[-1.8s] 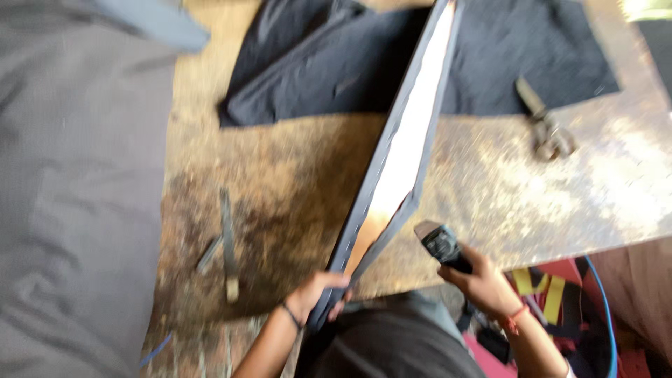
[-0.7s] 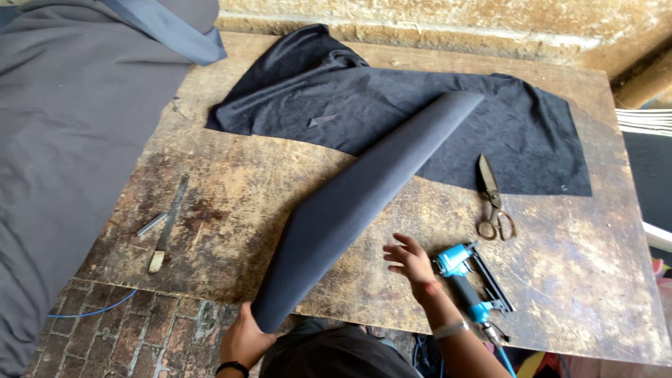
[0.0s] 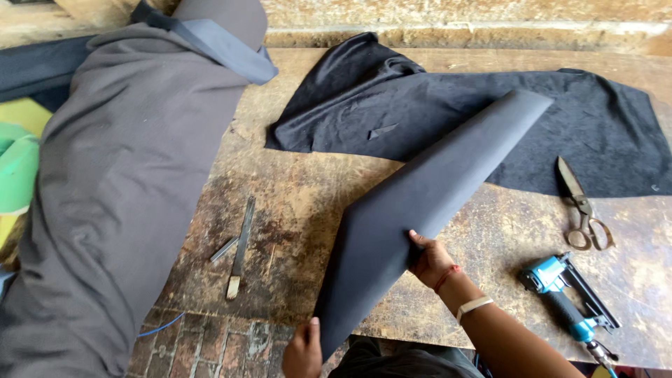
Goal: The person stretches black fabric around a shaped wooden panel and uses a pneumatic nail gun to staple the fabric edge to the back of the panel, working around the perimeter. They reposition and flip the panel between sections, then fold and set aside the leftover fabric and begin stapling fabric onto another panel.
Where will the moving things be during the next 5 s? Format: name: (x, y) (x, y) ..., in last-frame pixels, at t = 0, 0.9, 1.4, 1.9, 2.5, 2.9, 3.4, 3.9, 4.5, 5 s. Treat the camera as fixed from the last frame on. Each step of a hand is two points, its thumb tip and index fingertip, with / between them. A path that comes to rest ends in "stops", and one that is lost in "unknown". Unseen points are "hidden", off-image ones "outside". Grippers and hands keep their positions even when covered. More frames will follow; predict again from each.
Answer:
black fabric-covered wooden panel: (415, 205) (301, 223) outside outside outside outside outside stops
left hand: (314, 316)/(314, 327) outside outside outside outside outside outside outside outside outside
right hand: (415, 226)/(404, 234) (258, 279)/(257, 286) outside outside outside outside outside outside outside outside

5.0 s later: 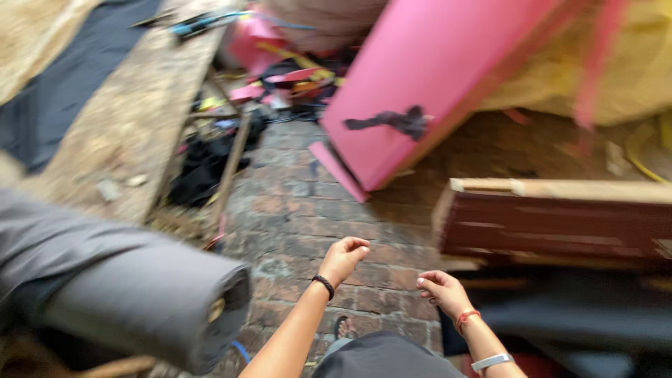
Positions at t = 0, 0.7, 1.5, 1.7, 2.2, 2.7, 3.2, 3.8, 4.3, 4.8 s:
large metal scissors: (153, 19) (153, 19) (153, 19) (153, 19) (153, 19) (153, 19) (143, 24) (136, 40) (96, 122) (50, 171)
left hand: (368, 248)/(370, 243) (244, 207)/(249, 204) (187, 145)/(154, 136) (174, 140)/(147, 139) (139, 114)/(124, 111) (126, 106)/(117, 108) (134, 83)/(129, 88) (128, 91)/(130, 101) (110, 121)/(122, 136) (76, 176)/(72, 187)
right hand: (417, 278)/(416, 275) (303, 215)/(302, 217) (222, 77)/(219, 81) (218, 81)/(218, 85) (186, 61)/(188, 66) (153, 47)/(155, 53) (160, 30)/(160, 24) (151, 56)/(157, 58) (124, 124)/(120, 127) (104, 126)/(110, 131)

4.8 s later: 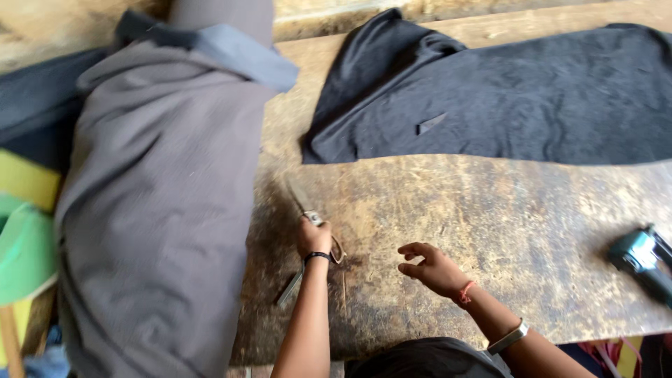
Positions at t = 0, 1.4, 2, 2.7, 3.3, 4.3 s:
large metal scissors: (313, 217) hidden hidden hidden (281, 210) (281, 210)
loose piece of black fabric: (504, 100) (620, 99) (588, 116) outside outside hidden
left hand: (326, 219)/(312, 217) outside (539, 137)/(491, 127) outside (623, 239)/(612, 218) outside
right hand: (399, 265)/(400, 250) (649, 203)/(640, 199) outside outside (612, 223)/(600, 216) outside

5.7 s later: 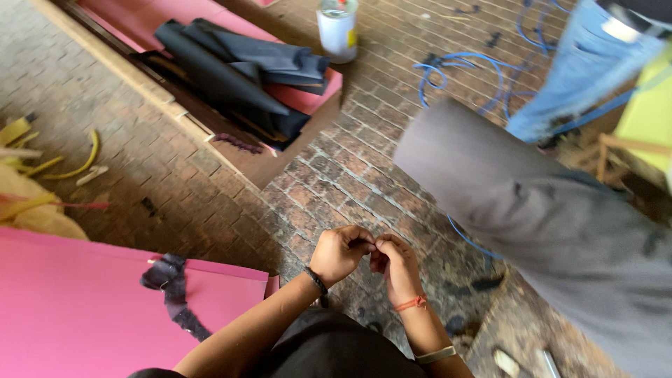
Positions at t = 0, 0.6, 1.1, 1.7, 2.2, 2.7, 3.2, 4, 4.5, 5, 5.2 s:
wooden panel with loose black fabric cover: (268, 55) (268, 55) (268, 55) (268, 55) (245, 56) (241, 48) (228, 30) (125, 253) outside outside outside
left hand: (369, 245)/(370, 240) (284, 141)/(282, 128) (235, 98)/(239, 97) (228, 56)/(221, 61) (261, 101)/(261, 106) (267, 116)/(269, 121) (245, 87)/(242, 95) (241, 230)/(249, 229) (294, 274)/(302, 292) (280, 351)/(295, 351) outside/(322, 368)
right hand: (382, 241)/(377, 244) (322, 139)/(321, 144) (296, 87)/(294, 92) (272, 51)/(273, 54) (279, 74)/(286, 60) (280, 50)/(284, 50) (300, 24)/(303, 24) (178, 143)/(174, 146) (175, 265)/(180, 277) outside/(252, 376) (295, 365)/(299, 362)

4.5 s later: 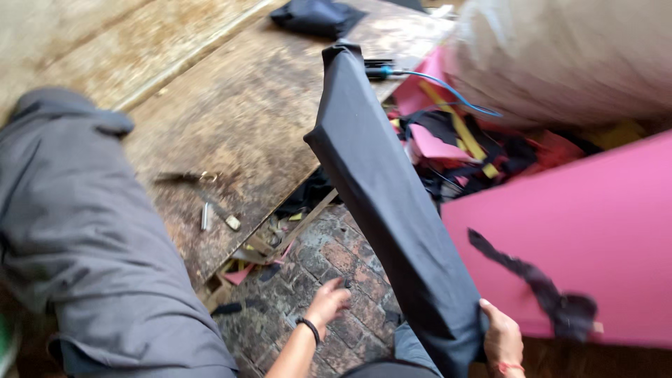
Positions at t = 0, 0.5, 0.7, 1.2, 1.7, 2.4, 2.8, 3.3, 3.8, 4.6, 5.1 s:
blue pneumatic staple gun: (378, 69) (378, 69) (378, 69) (378, 69) (360, 64) (380, 15) (372, 18) stops
wooden panel with loose black fabric cover: (391, 205) (319, 149) (296, 138) (280, 134) (272, 111) (266, 132) (260, 121) (260, 118) (270, 142) (289, 144) (292, 132)
left hand: (348, 290)/(345, 277) (350, 220)/(346, 227) (316, 202)/(322, 214) (280, 174)/(265, 170) (307, 127)/(302, 127) (307, 129)/(295, 132) (287, 138)/(258, 136) (288, 142)/(262, 139) (298, 143)/(283, 146) (283, 184)/(275, 188) (235, 232)/(250, 256)
right hand: (489, 307)/(479, 294) (380, 201)/(377, 209) (338, 211)/(340, 217) (362, 150)/(366, 149) (368, 103)/(363, 88) (361, 50)/(362, 47) (268, 65)/(273, 70) (272, 58)/(274, 53) (284, 84)/(293, 87) (296, 147)/(284, 148) (296, 154)/(276, 144)

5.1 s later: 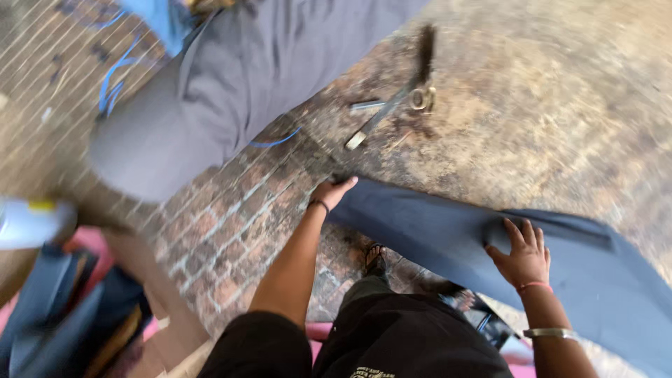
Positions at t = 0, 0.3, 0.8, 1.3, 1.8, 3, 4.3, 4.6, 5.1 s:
wooden panel with loose black fabric cover: (514, 252) (572, 288) (648, 330) (631, 315) (580, 284) (555, 305) (549, 290) (555, 289) (571, 288)
left hand: (360, 175)/(343, 188) (354, 169)/(349, 191) (404, 127)/(416, 129) (421, 151)/(418, 150) (393, 138)/(386, 140) (510, 252)/(530, 244) outside outside outside
right hand: (484, 246)/(506, 213) (627, 313)/(643, 332) outside outside (665, 377)/outside (516, 280)/(518, 280) outside outside outside

